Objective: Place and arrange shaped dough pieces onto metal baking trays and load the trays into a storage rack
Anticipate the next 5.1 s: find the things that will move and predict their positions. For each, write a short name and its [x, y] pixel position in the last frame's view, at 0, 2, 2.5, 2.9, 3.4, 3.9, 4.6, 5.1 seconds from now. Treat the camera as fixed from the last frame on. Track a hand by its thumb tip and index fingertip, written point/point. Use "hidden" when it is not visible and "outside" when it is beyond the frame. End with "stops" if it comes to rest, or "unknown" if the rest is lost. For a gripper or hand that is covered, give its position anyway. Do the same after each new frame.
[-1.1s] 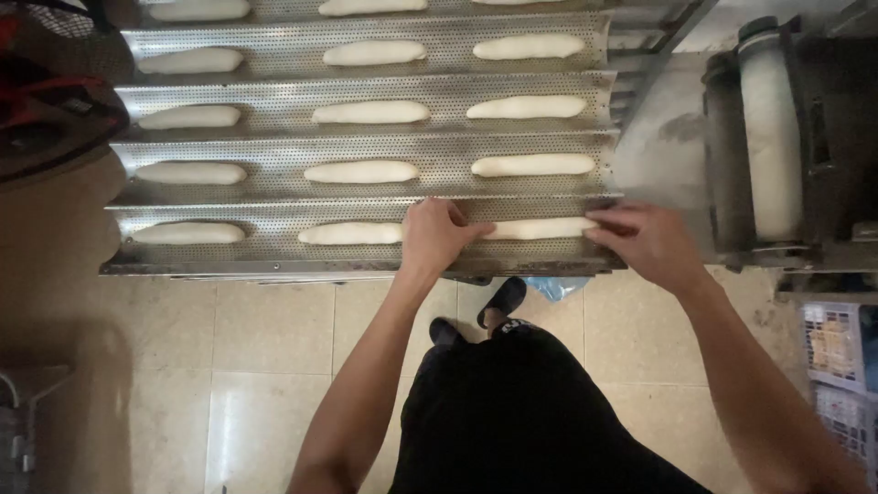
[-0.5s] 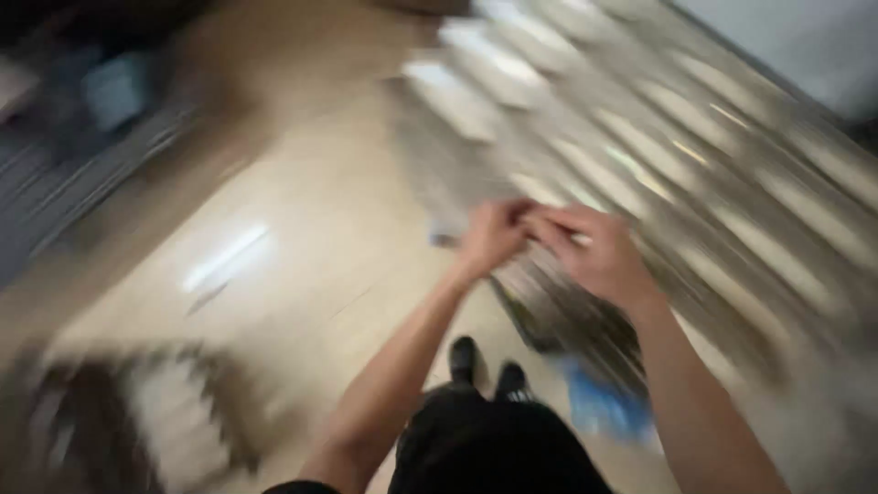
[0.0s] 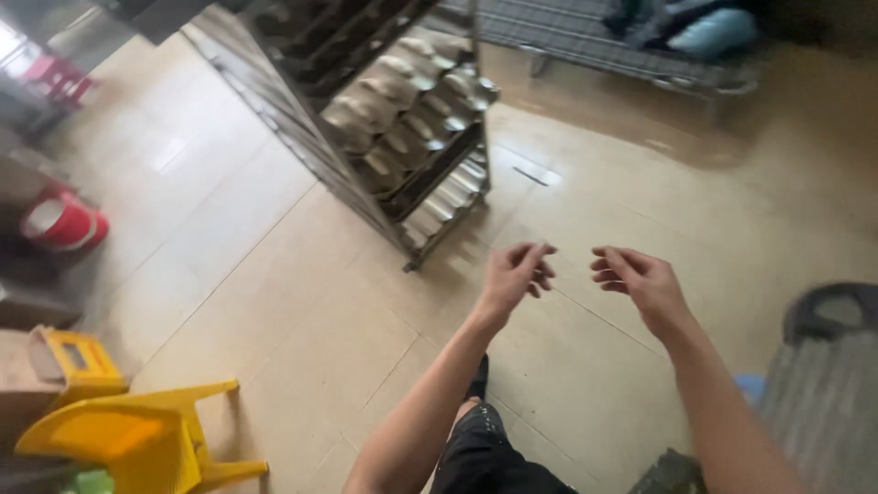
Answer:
perforated metal baguette tray: hidden [746, 295] [876, 370] [871, 358] stops
shaped dough piece: hidden [781, 141] outside outside outside outside outside outside
shaped dough piece: hidden [744, 188] [866, 250] [877, 236] stops
shaped dough piece: hidden [703, 189] [822, 241] [836, 228] stops
shaped dough piece: hidden [662, 186] [783, 230] [796, 221] stops
shaped dough piece: hidden [623, 187] [742, 224] [757, 214] stops
shaped dough piece: hidden [858, 266] outside stops
shaped dough piece: hidden [807, 269] outside stops
shaped dough piece: hidden [757, 271] outside stops
shaped dough piece: hidden [709, 272] [844, 331] [846, 316] stops
shaped dough piece: hidden [660, 280] [768, 358] [788, 313] stops
shaped dough piece: hidden [877, 373] outside outside stops
shaped dough piece: hidden [821, 388] outside outside stops
shaped dough piece: hidden [758, 374] outside [862, 482] stops
shaped dough piece: hidden [712, 246] outside outside hidden hidden hidden hidden
left hand: [543, 244]/[551, 250] [631, 204]/[617, 219] [767, 246]/[729, 256] [817, 211]/[775, 226] outside outside outside outside

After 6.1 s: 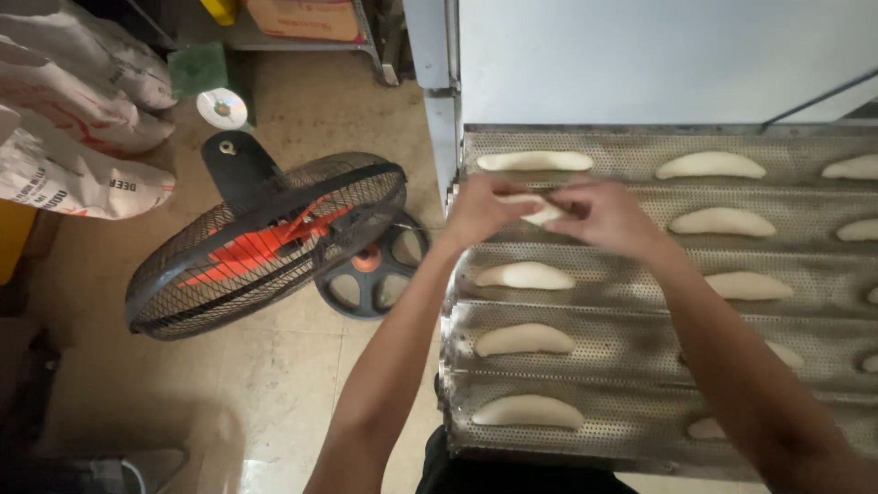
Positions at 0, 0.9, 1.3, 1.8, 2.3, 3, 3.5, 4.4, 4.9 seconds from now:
shaped dough piece: [524, 276] [524, 276] [524, 276] [488, 272] [523, 264] [535, 269] stops
shaped dough piece: [524, 339] [524, 339] [524, 339] [524, 339] [524, 339] [524, 339] [486, 332] [534, 332] [538, 332]
left hand: [547, 207]/[537, 190] [497, 215]/[497, 203] [491, 216]/[488, 200] [492, 239]/[485, 235] [532, 271]/[525, 252] [492, 272]/[492, 259] [494, 311]/[493, 306] [487, 332]/[488, 316] [485, 336]/[485, 325]
right hand: [546, 231]/[547, 201] [589, 219]/[587, 208] [591, 229]/[586, 210] [490, 287]/[481, 275] [536, 287]/[535, 258] [584, 284]/[577, 265] [487, 358]/[482, 346] [565, 349]/[556, 322] [592, 350]/[586, 331]

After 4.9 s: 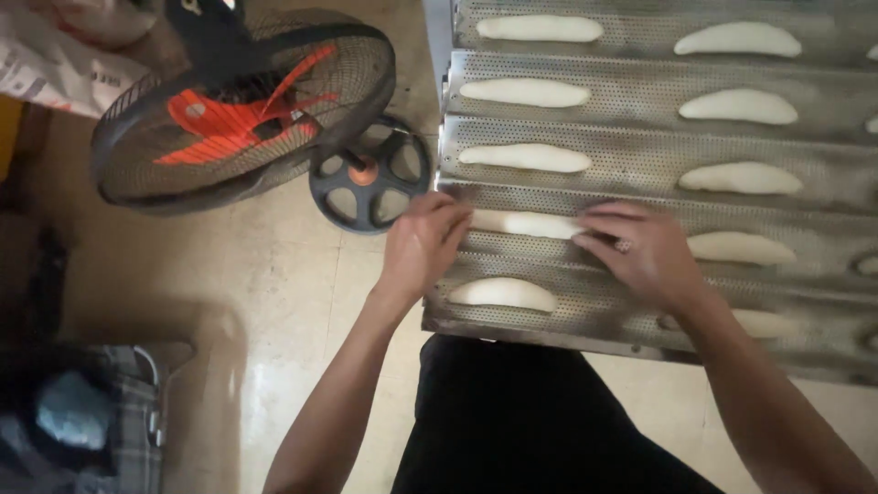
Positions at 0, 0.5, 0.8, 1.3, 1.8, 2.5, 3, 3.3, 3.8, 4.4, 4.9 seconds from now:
shaped dough piece: [503, 292] [471, 296] [510, 300] [514, 296] [515, 300] [545, 289] stops
shaped dough piece: [738, 38] [738, 38] [738, 38] hidden hidden [707, 38] [743, 36] [779, 26] [739, 46] [754, 37] [754, 37]
shaped dough piece: [738, 106] [738, 106] [738, 106] [738, 106] [738, 106] [738, 106] [738, 106] [738, 106] [738, 106] [725, 102] [770, 83]
left hand: [469, 225]/[470, 214] [470, 269]/[466, 264] [506, 297]/[501, 284] [481, 297]/[485, 269] [465, 291]/[450, 268] [720, 17]/[693, 23] [762, 22]/[741, 16] [760, 12]/outside [688, 49]/[673, 35] [746, 72]/[719, 98] [775, 63]/[749, 59]
right hand: [578, 242]/[574, 223] [475, 310]/[472, 293] [508, 318]/[511, 287] [548, 314]/[546, 282] [581, 312]/[578, 285] [731, 59]/[711, 37] [760, 55]/[757, 26] [801, 49]/[798, 14] [800, 54]/[796, 31] [722, 120]/[727, 97] [806, 101]/[787, 69]

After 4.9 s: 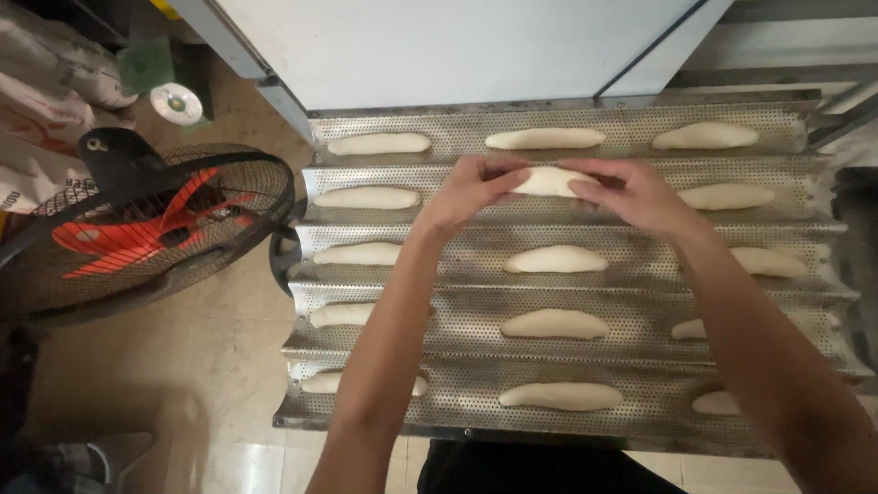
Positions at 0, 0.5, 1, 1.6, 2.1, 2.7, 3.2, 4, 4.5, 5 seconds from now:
shaped dough piece: [556, 259] [556, 259] [532, 261] [561, 251] [547, 259] stops
shaped dough piece: [561, 395] [561, 395] [561, 395] [561, 395] [561, 395] [561, 395] [561, 395] [525, 396] [568, 393] [548, 397]
left hand: [532, 172]/[530, 163] [494, 199]/[490, 186] [536, 238]/[533, 247] [546, 244]/[542, 233] [500, 258]/[479, 250] [557, 313]/[554, 312] [532, 320]/[532, 302] [527, 378]/[521, 364] [576, 415]/[561, 384] [518, 404]/[501, 382]
right hand: [577, 195]/[567, 167] [600, 198]/[598, 183] [525, 277]/[522, 264] [585, 262]/[577, 234] [604, 265]/[601, 248] [554, 352]/[551, 317] [595, 336]/[587, 309] [531, 422]/[530, 399] [588, 419]/[581, 381] [593, 411]/[592, 386]

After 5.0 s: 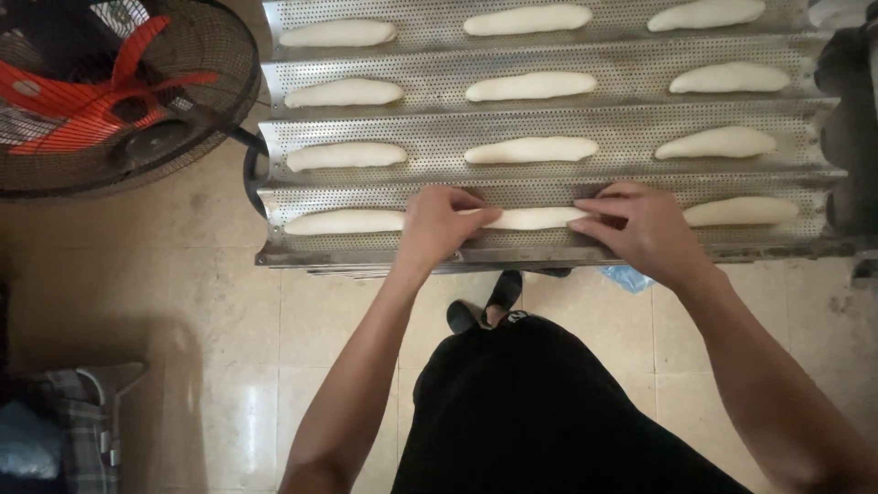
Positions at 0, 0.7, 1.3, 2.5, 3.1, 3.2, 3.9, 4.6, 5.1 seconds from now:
shaped dough piece: [707, 14] [707, 14] [707, 14] [707, 14] [713, 11] outside [716, 8] stops
left hand: [503, 218]/[486, 210] [574, 83]/[566, 91] outside outside outside outside [667, 16]/[633, 11] [758, 63]/[727, 63] [716, 58]/[693, 52]
right hand: [575, 229]/[574, 206] [686, 40]/[685, 26] outside outside [726, 25]/[720, 0] [740, 16]/outside [778, 9]/outside [753, 85]/[741, 57] [786, 75]/[773, 52]

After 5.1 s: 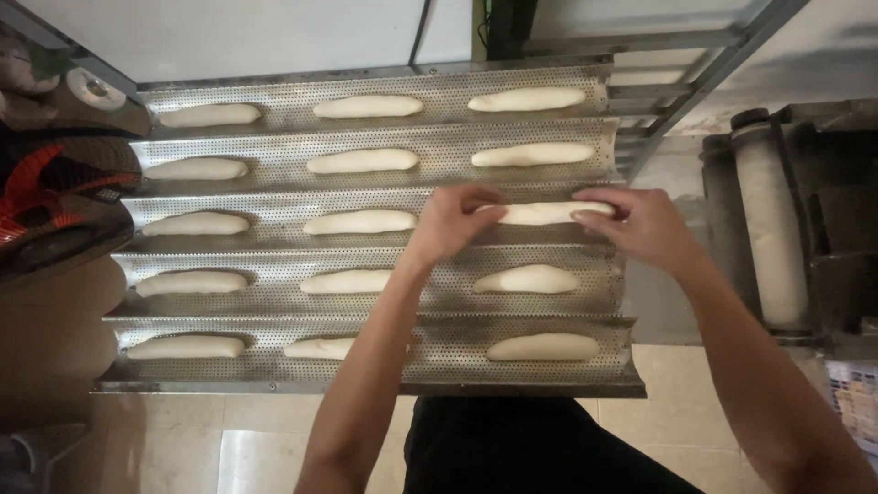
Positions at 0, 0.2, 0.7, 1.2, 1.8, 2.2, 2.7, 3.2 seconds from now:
shaped dough piece: [527, 280] [527, 280] [500, 279] [539, 268] [545, 274] [546, 276] [539, 289] [539, 289]
shaped dough piece: [543, 347] [543, 347] [543, 347] [543, 347] [543, 347] [543, 347] [539, 352] [554, 332]
left hand: [510, 211]/[504, 196] [494, 218]/[477, 210] [497, 254]/[494, 250] [546, 277]/[538, 257] [506, 279]/[498, 265] [498, 281]/[472, 267] [534, 339]/[531, 335] [550, 344]/[536, 318]
right hand: [581, 223]/[575, 199] [592, 222]/[590, 199] [494, 297]/[494, 282] [557, 287]/[554, 252] [596, 277]/[596, 258] [602, 284]/[601, 261] [523, 368]/[516, 353] [588, 348]/[579, 312]

